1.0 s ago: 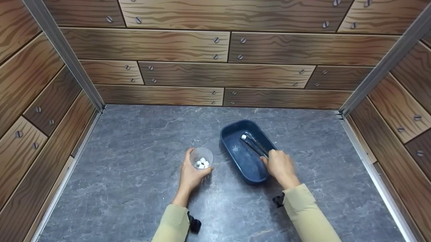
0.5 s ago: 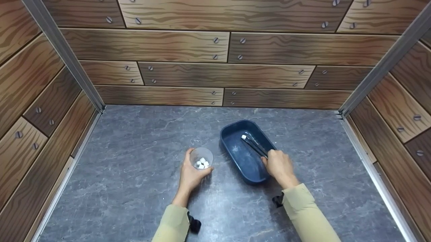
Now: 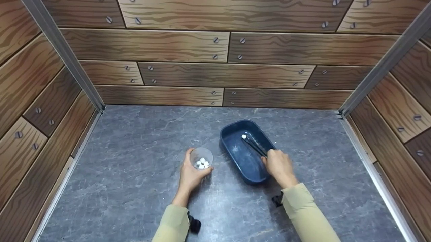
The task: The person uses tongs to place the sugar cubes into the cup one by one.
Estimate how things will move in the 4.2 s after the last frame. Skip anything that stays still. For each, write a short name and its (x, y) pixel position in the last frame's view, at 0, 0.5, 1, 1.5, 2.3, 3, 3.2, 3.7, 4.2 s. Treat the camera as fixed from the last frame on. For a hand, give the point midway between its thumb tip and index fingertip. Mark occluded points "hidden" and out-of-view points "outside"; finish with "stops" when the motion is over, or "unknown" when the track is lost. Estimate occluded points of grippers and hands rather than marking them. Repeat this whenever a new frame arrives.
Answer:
metal tongs: (257, 147) (257, 147) (257, 149) (255, 150) (238, 154) (227, 161) (234, 158) (257, 155) (289, 152)
white sugar cube: (244, 137) (244, 137) (242, 136) (240, 135) (219, 138) hidden hidden hidden hidden
right hand: (271, 159) (272, 160) (271, 163) (269, 164) (257, 172) (245, 178) (251, 174) (270, 169) (296, 169)

